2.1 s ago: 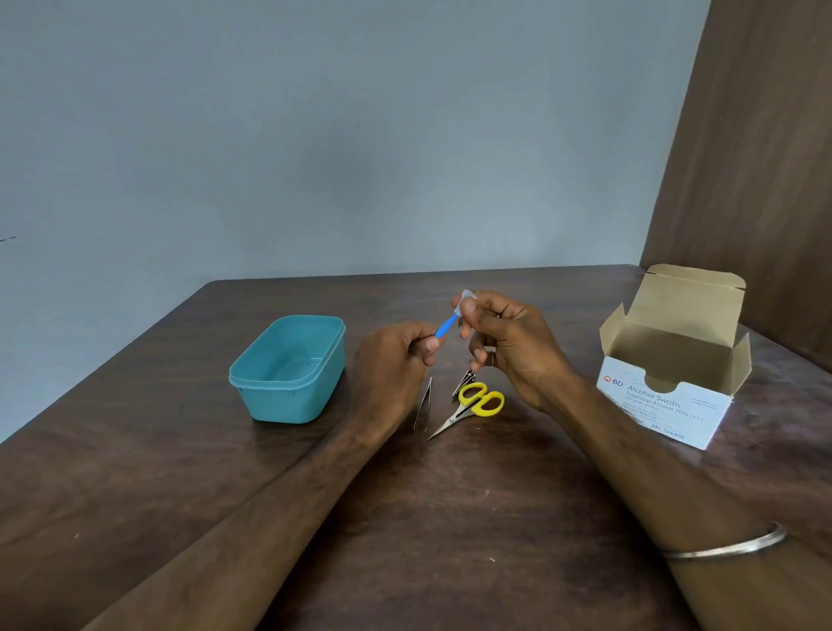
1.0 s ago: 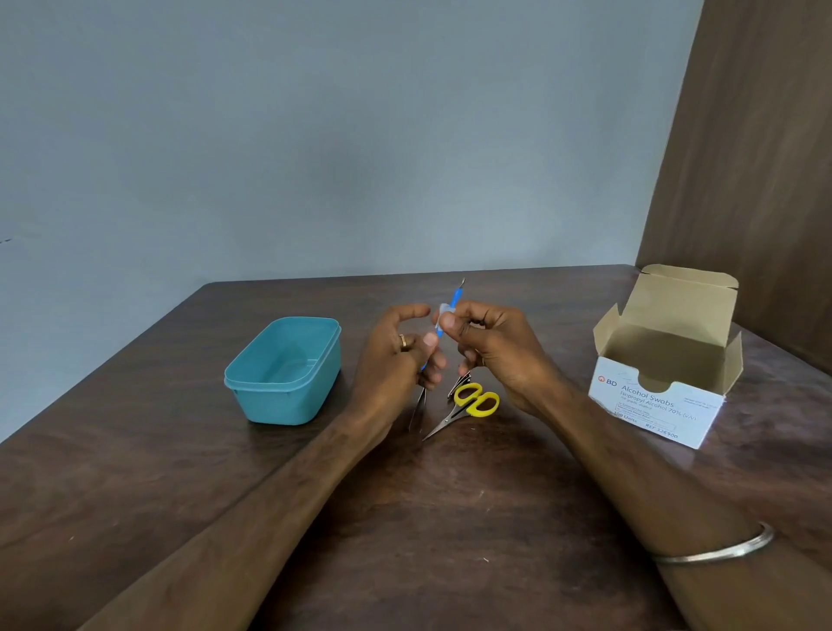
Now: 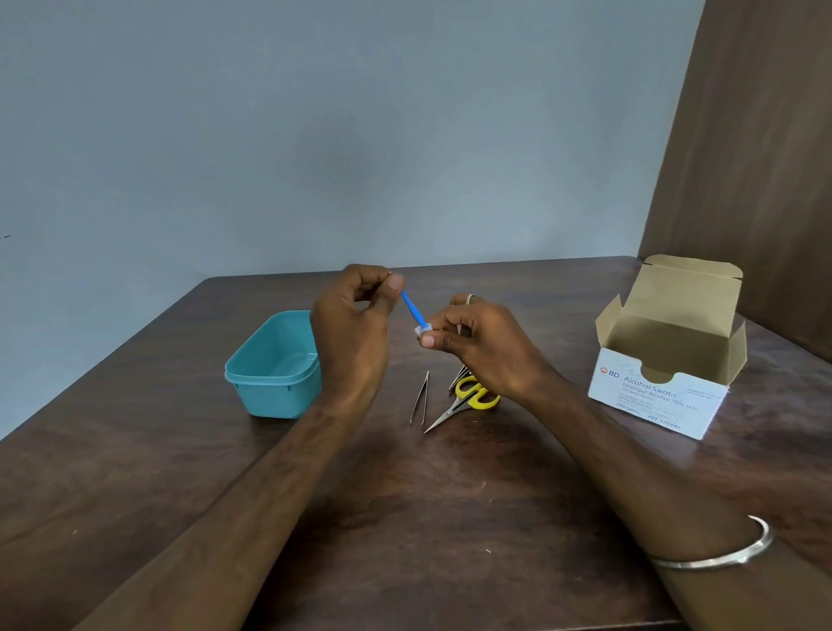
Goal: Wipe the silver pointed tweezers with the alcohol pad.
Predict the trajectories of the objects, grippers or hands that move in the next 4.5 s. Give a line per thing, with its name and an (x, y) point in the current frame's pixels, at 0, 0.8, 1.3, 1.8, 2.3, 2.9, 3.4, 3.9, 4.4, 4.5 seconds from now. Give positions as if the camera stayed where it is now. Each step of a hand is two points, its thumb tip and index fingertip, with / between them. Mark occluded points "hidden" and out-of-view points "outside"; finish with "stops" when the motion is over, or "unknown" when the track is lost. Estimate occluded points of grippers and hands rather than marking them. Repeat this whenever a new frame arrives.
blue cuticle tool: (415, 312) (436, 301) (438, 293) (454, 296) (461, 294) (471, 291) (459, 287) (449, 280) (418, 312) (412, 307)
white alcohol pad: (422, 332) (462, 300) (470, 281) (461, 278) (471, 273) (475, 272) (462, 275) (442, 297) (427, 329) (428, 329)
left hand: (396, 276)/(399, 280) (410, 293)/(414, 282) (403, 295)/(409, 299) (432, 313)/(440, 313) (437, 316)/(453, 323) (458, 331)/(447, 321) (438, 325)/(447, 323) (433, 320)/(437, 313) (413, 283)/(413, 283) (408, 278)/(404, 279)
right hand: (420, 337)/(415, 331) (465, 306)/(458, 303) (474, 286)/(466, 282) (461, 285)/(449, 282) (470, 274)/(457, 279) (476, 269)/(464, 274) (460, 285)/(447, 286) (439, 307)/(433, 303) (425, 340)/(420, 328) (427, 340)/(420, 327)

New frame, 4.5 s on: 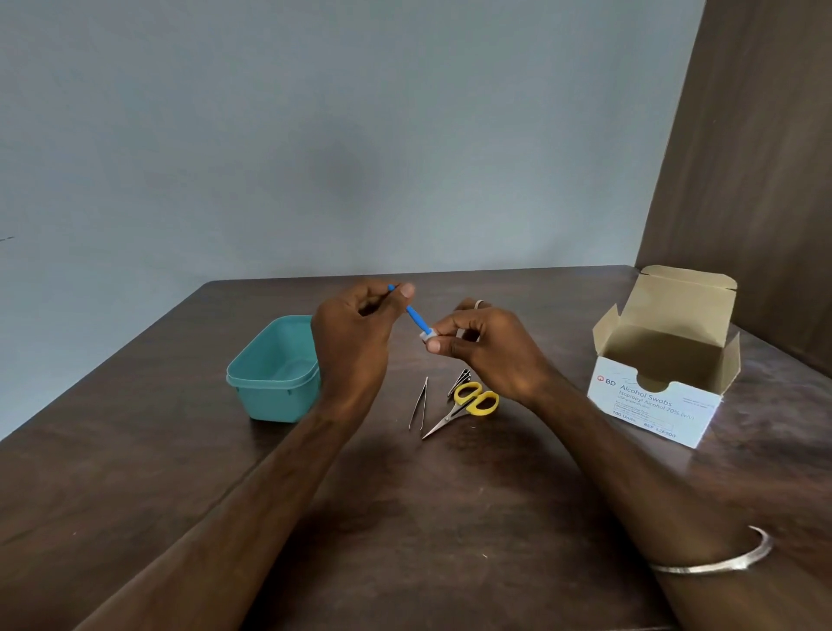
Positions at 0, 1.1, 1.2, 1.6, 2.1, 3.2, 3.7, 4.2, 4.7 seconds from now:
blue cuticle tool: (412, 314) (428, 328) (427, 329) (417, 331) (411, 310) (304, 353) hidden hidden hidden
white alcohol pad: (428, 336) (452, 326) (451, 326) (456, 312) (458, 317) (459, 330) stops
left hand: (409, 285)/(405, 286) (420, 324)/(421, 319) (420, 325)/(421, 320) (412, 327)/(415, 320) (410, 314)/(408, 307) (311, 364)/(298, 363) (303, 341)/(307, 347) (396, 344)/(402, 350) (435, 403)/(408, 388)
right hand: (427, 346)/(420, 334) (451, 334)/(446, 324) (451, 333)/(445, 324) (456, 316)/(453, 309) (464, 312)/(459, 303) (463, 330)/(466, 331) stops

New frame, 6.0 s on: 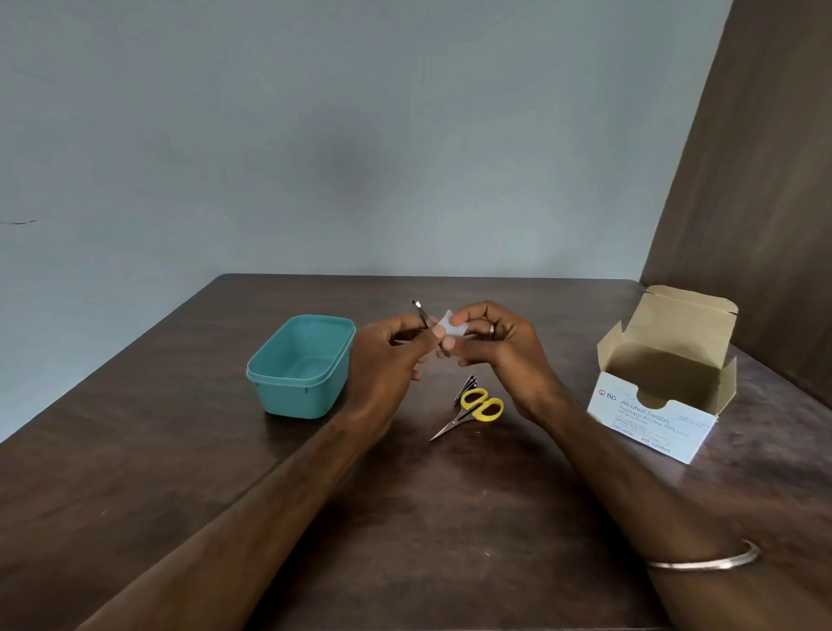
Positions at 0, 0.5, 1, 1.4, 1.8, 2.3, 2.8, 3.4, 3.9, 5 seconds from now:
white alcohol pad: (451, 325) (465, 313) (461, 315) (448, 327) (450, 326) (452, 331) (455, 323) (455, 326) (446, 336) (460, 325)
silver pointed tweezers: (428, 325) (433, 335) (435, 337) (439, 339) (434, 341) (435, 338) (435, 334) (439, 334) stops
left hand: (437, 327)/(436, 323) (436, 340)/(440, 324) (437, 341)/(439, 322) (441, 340)/(444, 328) (442, 335)/(450, 332) (442, 340)/(430, 319) (434, 337)/(436, 323) (428, 342)/(432, 334) (427, 338)/(431, 336) (410, 346)/(431, 331)
right hand: (447, 343)/(453, 325) (468, 317)/(467, 312) (462, 320)/(461, 312) (449, 336)/(449, 304) (445, 330)/(446, 301) (448, 332)/(454, 298) (455, 325)/(453, 324) (463, 320)/(453, 328) (452, 330)/(444, 340) (465, 317)/(460, 330)

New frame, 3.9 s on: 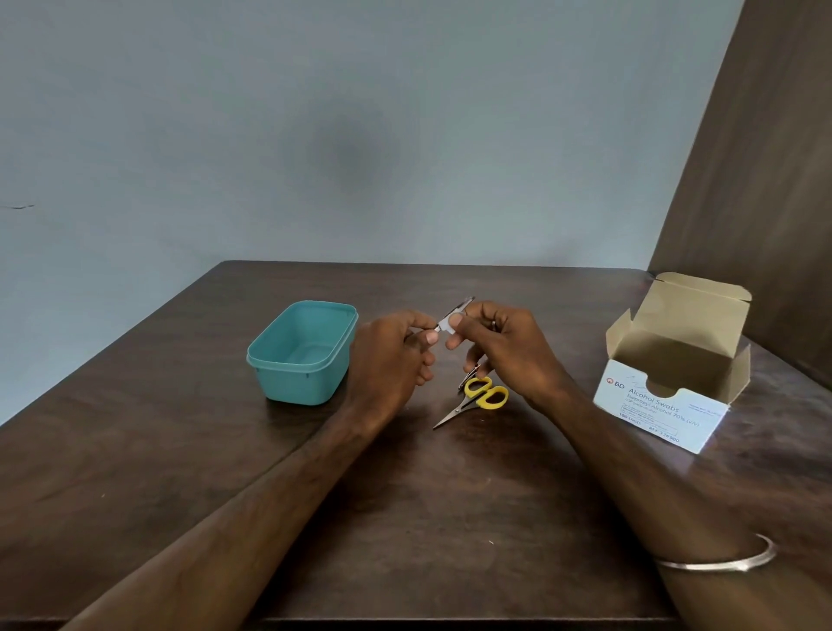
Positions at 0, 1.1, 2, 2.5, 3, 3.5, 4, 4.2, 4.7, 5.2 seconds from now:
white alcohol pad: (450, 323) (464, 312) (452, 317) (468, 306) (449, 323) (442, 317) (444, 315) (446, 312) (459, 314) (465, 312)
silver pointed tweezers: (445, 321) (446, 319) (445, 320) (445, 318) (451, 319) (450, 312) (453, 308) (454, 303) (459, 301) (462, 308)
left hand: (430, 325)/(435, 322) (413, 332)/(434, 318) (413, 330)/(433, 318) (414, 329)/(431, 317) (427, 330)/(439, 307) (429, 316)/(438, 314) (433, 321)/(441, 322) (438, 324)/(448, 324) (448, 328)/(459, 323) (441, 334)/(450, 326)
right hand: (456, 316)/(448, 327) (470, 303)/(464, 316) (461, 311)/(454, 323) (475, 299)/(467, 311) (457, 313)/(452, 329) (446, 324)/(445, 327) (445, 322)/(446, 330) (448, 322)/(447, 326) (452, 324)/(449, 324) (457, 315)/(461, 321)

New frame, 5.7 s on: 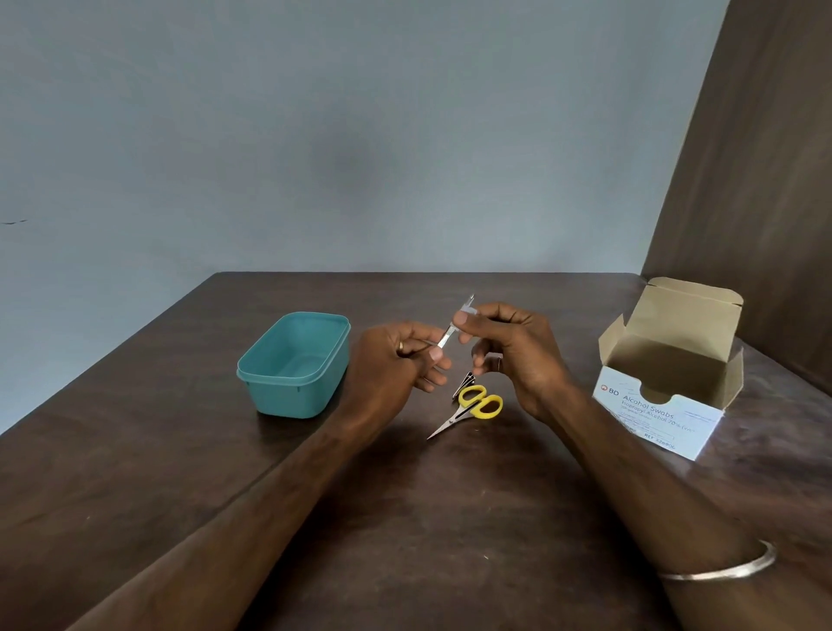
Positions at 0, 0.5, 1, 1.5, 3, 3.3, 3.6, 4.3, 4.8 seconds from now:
white alcohol pad: (465, 314) (471, 309) (467, 308) (461, 317) (476, 305) (458, 321) (448, 342) (465, 322) (473, 313)
silver pointed tweezers: (452, 328) (452, 330) (447, 330) (439, 312) (454, 331) (438, 323) (448, 324) (448, 342) (454, 338)
left hand: (432, 351)/(439, 340) (432, 349)/(440, 339) (431, 347)/(438, 339) (428, 341)/(434, 330) (442, 351)/(445, 334) (428, 341)/(434, 333) (432, 351)/(453, 341) (426, 361)/(452, 339) (429, 364)/(459, 347)
right hand: (456, 319)/(460, 323) (463, 313)/(463, 318) (465, 311)/(464, 317) (461, 321)/(461, 310) (476, 304)/(488, 307) (460, 322)/(467, 316) (443, 341)/(455, 335) (463, 323)/(474, 325) (471, 315)/(487, 318)

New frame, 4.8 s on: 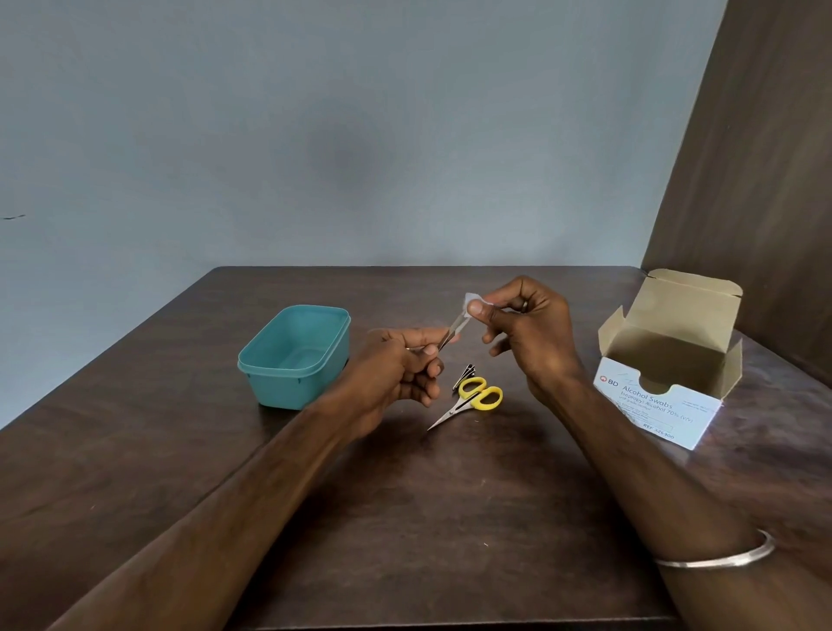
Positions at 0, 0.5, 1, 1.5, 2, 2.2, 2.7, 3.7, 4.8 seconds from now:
white alcohol pad: (473, 304) (459, 309) (446, 336) (437, 347) (441, 359) (448, 345) (471, 298) (462, 307) hidden
silver pointed tweezers: (454, 329) (446, 350) (427, 330) (427, 331) (424, 327) (422, 315) (447, 320) (449, 324) (326, 281)
left hand: (429, 356)/(459, 339) (448, 354)/(453, 348) (432, 325)/(415, 315) (429, 326)/(418, 314) (426, 310)/(412, 306) (420, 302)/(406, 298) (442, 329)/(440, 325) (448, 335)/(448, 331) (335, 291)/(323, 283)
right hand: (471, 307)/(487, 309) (457, 311)/(470, 308) (443, 333)/(437, 333) (451, 346)/(436, 341) (438, 347)/(433, 350) (444, 334)/(441, 339) (472, 294)/(462, 301) (464, 301)/(457, 307) (472, 319)/(470, 315)

